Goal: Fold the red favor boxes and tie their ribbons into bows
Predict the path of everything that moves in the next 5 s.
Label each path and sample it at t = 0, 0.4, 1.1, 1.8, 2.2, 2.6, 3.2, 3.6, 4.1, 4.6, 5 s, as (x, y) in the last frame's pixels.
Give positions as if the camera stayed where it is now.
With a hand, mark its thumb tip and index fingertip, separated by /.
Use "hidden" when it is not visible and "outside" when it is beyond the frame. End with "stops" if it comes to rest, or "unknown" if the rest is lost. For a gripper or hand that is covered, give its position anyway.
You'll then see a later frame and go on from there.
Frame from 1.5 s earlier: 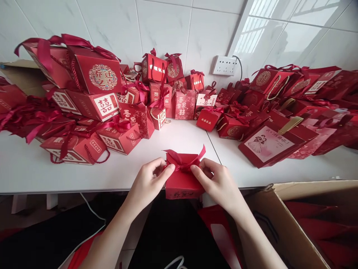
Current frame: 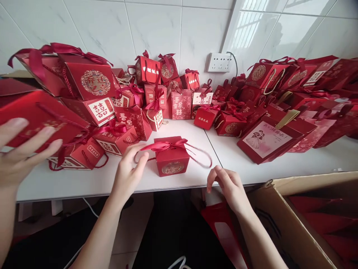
red favor box with satin ribbon: (171, 156) (171, 157) (170, 163) (164, 176) (165, 181) (171, 170) (172, 172) (173, 172) (176, 173) stops
left hand: (146, 153)/(147, 147) (125, 138)/(129, 138) (105, 135)/(106, 139) (155, 60)/(152, 60) (111, 85)/(109, 79) (164, 158)/(159, 158) (163, 164)/(148, 168) (160, 158)/(149, 169) (158, 164)/(147, 175) (160, 165)/(150, 174) (158, 165)/(153, 176)
right hand: (214, 166)/(209, 192) (195, 169)/(197, 178) (233, 135)/(232, 140) (217, 43)/(187, 60) (242, 58)/(232, 82) (185, 162)/(198, 167) (189, 160)/(192, 172) (190, 160)/(194, 168) (195, 165)/(200, 171) (195, 167)/(197, 174) (195, 165)/(198, 174)

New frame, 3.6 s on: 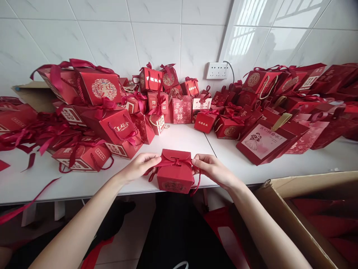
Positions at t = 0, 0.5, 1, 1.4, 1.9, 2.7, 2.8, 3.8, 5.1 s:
red favor box with satin ribbon: (176, 171) (178, 173) (179, 173) (178, 173) (184, 172) stops
left hand: (163, 158)/(153, 169) (161, 164)/(151, 175) (163, 165)/(153, 174) (161, 165)/(157, 176) (166, 166)/(162, 178) (167, 166)/(162, 176) (167, 166)/(162, 174) (164, 169)/(158, 179) (165, 169)/(157, 180)
right hand: (191, 160)/(195, 168) (196, 164)/(201, 170) (195, 167)/(198, 174) (196, 164)/(199, 173) (198, 162)/(200, 173) (201, 164)/(201, 172) (200, 164)/(202, 173) (199, 166)/(204, 174) (198, 166)/(206, 176)

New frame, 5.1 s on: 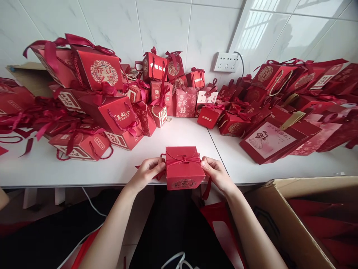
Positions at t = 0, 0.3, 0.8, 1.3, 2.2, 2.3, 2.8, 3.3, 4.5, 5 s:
left hand: (165, 163)/(156, 173) (164, 162)/(155, 172) (166, 162)/(156, 173) (164, 157)/(150, 166) (169, 157)/(160, 167) (173, 158)/(167, 167) (187, 147)/(189, 152) (177, 149)/(179, 148) (181, 145)/(183, 157) (183, 146)/(187, 155)
right hand: (201, 161)/(207, 172) (200, 161)/(207, 172) (199, 161)/(205, 173) (207, 155)/(208, 168) (185, 155)/(187, 149) (184, 154)/(185, 146) (184, 156)/(183, 156) (184, 151)/(192, 154) (190, 150)/(189, 153) (188, 157)/(185, 157)

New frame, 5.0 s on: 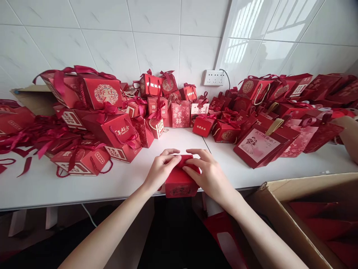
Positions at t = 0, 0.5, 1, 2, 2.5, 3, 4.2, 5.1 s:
left hand: (180, 155)/(184, 164) (176, 155)/(175, 169) (172, 167)/(172, 167) (171, 172)/(171, 176) (167, 166)/(167, 172) (167, 167)/(167, 172) (172, 168)/(180, 170) (172, 169)/(185, 166)
right hand: (186, 166)/(183, 166) (189, 164)/(185, 166) (197, 167)/(193, 166) (189, 167)/(194, 175) (193, 164)/(198, 174) (199, 152)/(204, 159) (199, 169)/(199, 179) (202, 150)/(204, 157)

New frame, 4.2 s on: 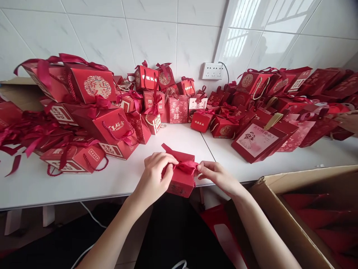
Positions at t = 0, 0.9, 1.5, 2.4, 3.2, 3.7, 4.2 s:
red favor box with satin ribbon: (181, 175) (181, 176) (182, 175) (182, 175) (188, 179) stops
left hand: (170, 164)/(177, 166) (169, 165)/(182, 162) (169, 164)/(162, 169) (169, 165)/(160, 174) (173, 173)/(164, 182) (174, 173)/(194, 168) (174, 174)/(194, 167)
right hand: (197, 165)/(197, 175) (201, 146)/(202, 152) (193, 161)/(201, 173) (199, 164)/(204, 174) (166, 159)/(170, 155) (175, 150)/(184, 154) (188, 148)/(194, 156)

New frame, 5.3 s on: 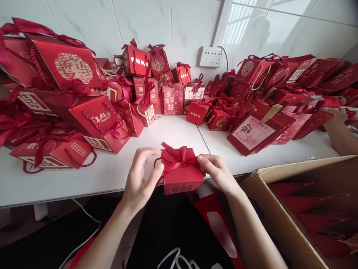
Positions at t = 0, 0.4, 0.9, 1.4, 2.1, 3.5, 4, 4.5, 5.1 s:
red favor box with satin ribbon: (182, 171) (182, 171) (182, 172) (183, 151) (181, 166) (184, 168) (188, 160) (192, 153) (201, 143)
left hand: (160, 162)/(162, 154) (165, 162)/(156, 176) (145, 153)/(152, 152) (154, 146)/(152, 139) (165, 180)/(161, 183) (179, 158)/(179, 159) (186, 152)/(186, 151) (174, 135)/(170, 148) (186, 141)/(187, 142)
right hand: (197, 154)/(205, 169) (197, 155)/(205, 172) (196, 179)/(201, 175) (207, 156)/(213, 146) (192, 180)/(188, 141) (163, 211)/(160, 206) (208, 167)/(213, 183) (200, 172)/(205, 133) (200, 166)/(213, 128)

